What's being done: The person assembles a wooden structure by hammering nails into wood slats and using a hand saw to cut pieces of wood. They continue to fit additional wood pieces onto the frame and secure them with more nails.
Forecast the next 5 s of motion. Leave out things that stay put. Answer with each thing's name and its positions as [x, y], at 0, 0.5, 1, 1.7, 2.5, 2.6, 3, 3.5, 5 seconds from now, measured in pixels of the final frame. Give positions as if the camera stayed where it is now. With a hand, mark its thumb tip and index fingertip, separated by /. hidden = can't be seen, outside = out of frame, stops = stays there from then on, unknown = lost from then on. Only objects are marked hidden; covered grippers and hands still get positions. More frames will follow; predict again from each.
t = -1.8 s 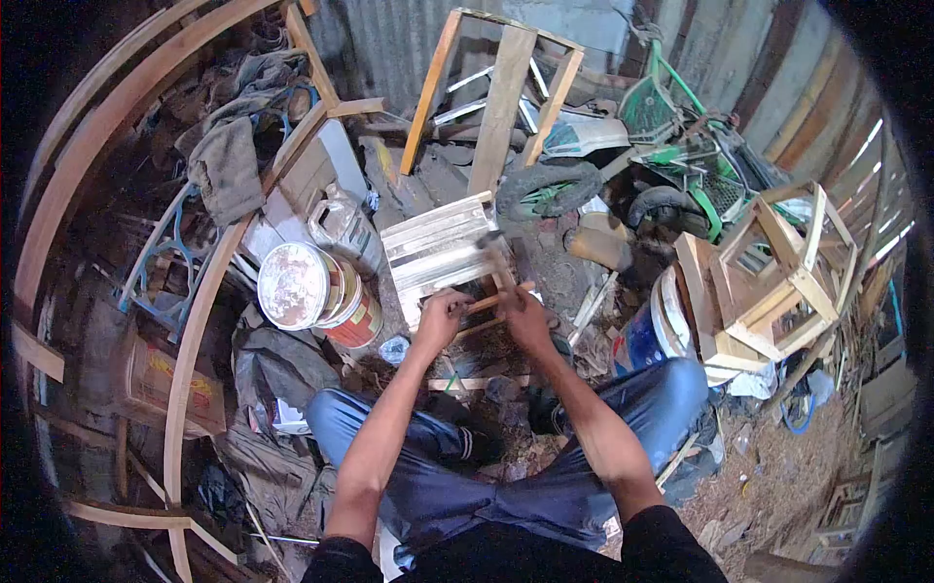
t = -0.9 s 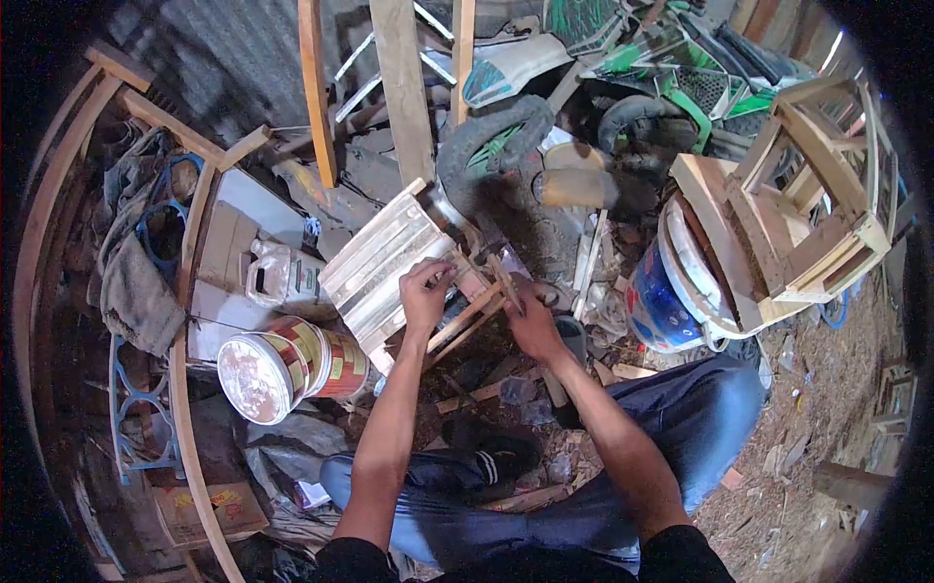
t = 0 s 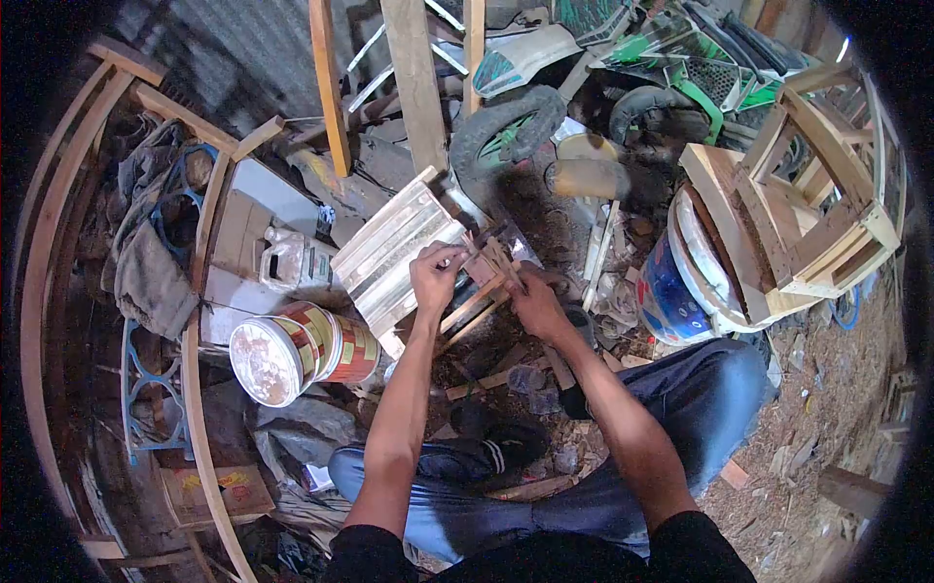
wooden-handled hammer: [505, 268] [493, 264] [487, 263] [483, 263] [489, 266] [486, 256] [481, 258] [485, 262] [490, 253]
left hand: [464, 255]/[463, 249] [461, 257]/[458, 251] [459, 258]/[453, 252] [461, 260]/[457, 254] [461, 260]/[456, 256] [462, 261]/[457, 257] [463, 262]/[456, 257] [459, 261]/[453, 255] [454, 281]/[459, 253]

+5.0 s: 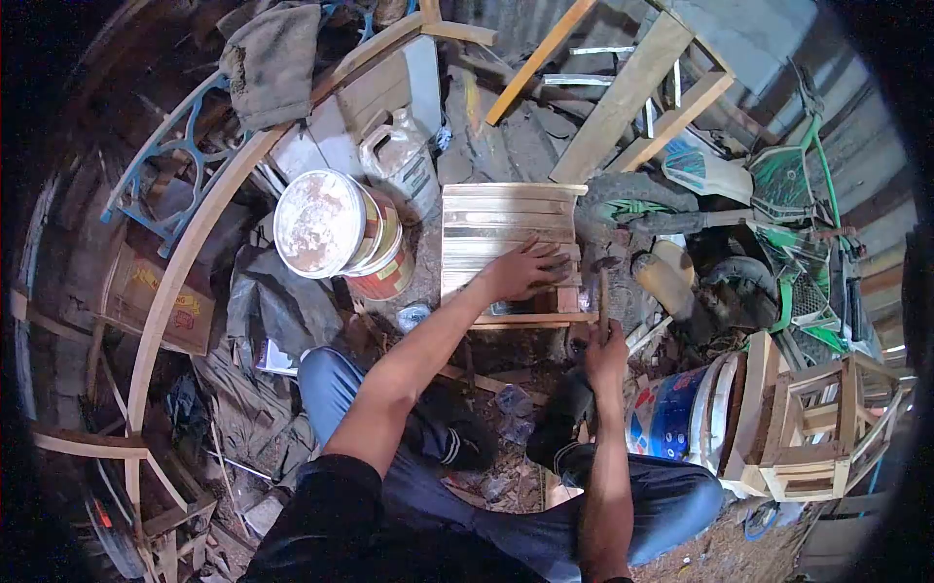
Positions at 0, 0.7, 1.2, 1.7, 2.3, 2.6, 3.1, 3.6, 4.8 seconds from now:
wooden-handled hammer: [604, 299] [600, 296] [596, 303] [601, 288] [587, 299] [581, 295] [579, 297] [605, 312] [594, 290]
left hand: [546, 291]/[568, 274] [549, 289]/[567, 276] [549, 257]/[549, 225] [555, 270]/[548, 225] stops

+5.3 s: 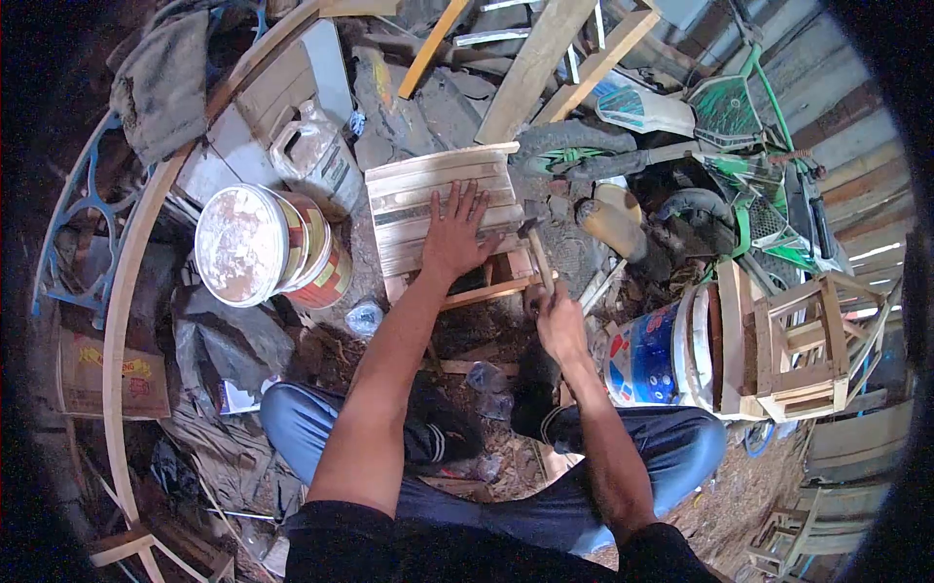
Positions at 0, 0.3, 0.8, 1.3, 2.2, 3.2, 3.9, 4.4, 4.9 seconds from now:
wooden-handled hammer: [540, 258] [540, 256] [543, 254] [552, 251] [551, 255] [547, 257] [534, 273] [549, 236] [539, 229]
right hand: [544, 288]/[554, 287] [548, 283]/[556, 288] [556, 281]/[560, 288] [552, 282]/[557, 287] [551, 282]/[557, 283] [550, 287]/[556, 291] [537, 305]/[547, 292] [530, 253]/[538, 244] [528, 258]/[534, 239]

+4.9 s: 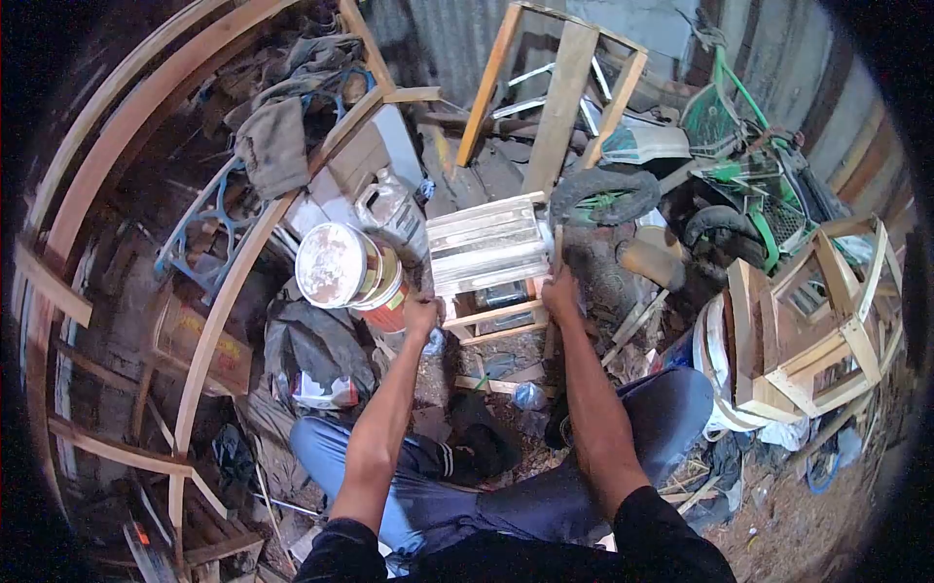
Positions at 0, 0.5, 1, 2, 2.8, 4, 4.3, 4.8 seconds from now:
wooden-handled hammer: [558, 255] [520, 250] [414, 337] [425, 325] [423, 323] [446, 284] [465, 302] [467, 301]
small metal nail: hidden hidden hidden hidden hidden [407, 300] [428, 295] [431, 294]
left hand: [436, 302]/[437, 300] [426, 313]/[421, 299] [409, 349]/[414, 341] [421, 343]/[422, 334] [419, 341]/[422, 346] [412, 295]/[412, 293] [435, 290]/[434, 287] [434, 291]/[437, 289]
right hand: [549, 279]/[555, 265] [509, 281]/[522, 270] [423, 359]/[428, 352] [431, 347]/[432, 335] [429, 341]/[430, 333] [448, 306]/[460, 295] [471, 324]/[483, 315] [474, 333]/[484, 312]

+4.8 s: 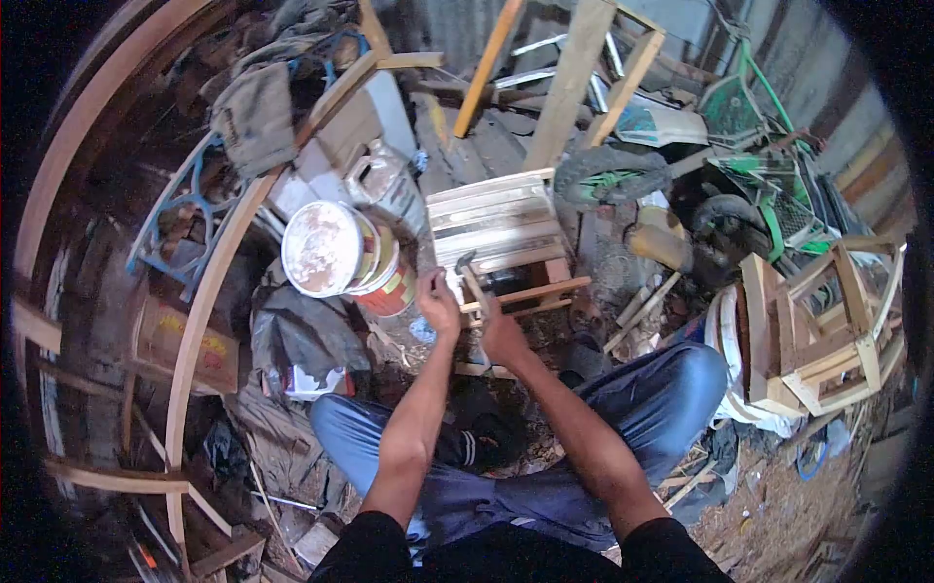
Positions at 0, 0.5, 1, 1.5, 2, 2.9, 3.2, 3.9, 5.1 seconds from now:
wooden-handled hammer: [476, 287] [477, 282] [477, 284] [474, 277] [460, 270] [481, 283] [479, 283] [490, 279] [472, 282]
right hand: [485, 322]/[494, 299] [481, 316]/[489, 300] [485, 317]/[495, 297] [485, 306]/[496, 300] [474, 302]/[485, 295] [494, 313]/[503, 303] [494, 313]/[503, 306] [505, 308]/[511, 297] [493, 313]/[499, 307]

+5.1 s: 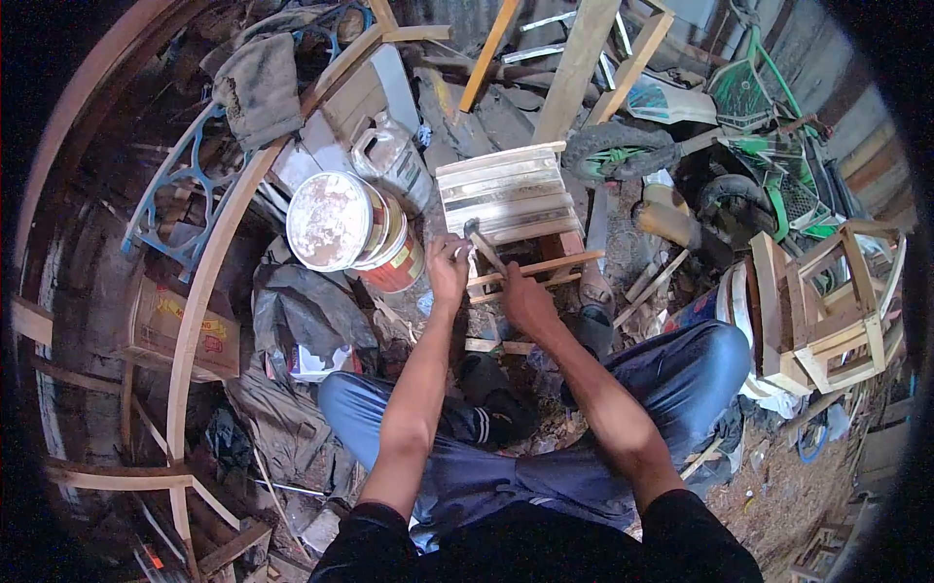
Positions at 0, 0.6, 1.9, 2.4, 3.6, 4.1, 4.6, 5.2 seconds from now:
wooden-handled hammer: [489, 252] [485, 247] [486, 254] [479, 227] [484, 263] [498, 261] [488, 239] [476, 230]
left hand: [466, 250]/[465, 246] [466, 248]/[464, 244] [453, 243]/[446, 243] stops
right hand: [510, 284]/[516, 278] [506, 282]/[511, 273] [505, 282]/[512, 275] [496, 264]/[505, 258] [502, 288]/[510, 277] [496, 278]/[498, 285] [502, 273]/[511, 267] [495, 267]/[507, 263]

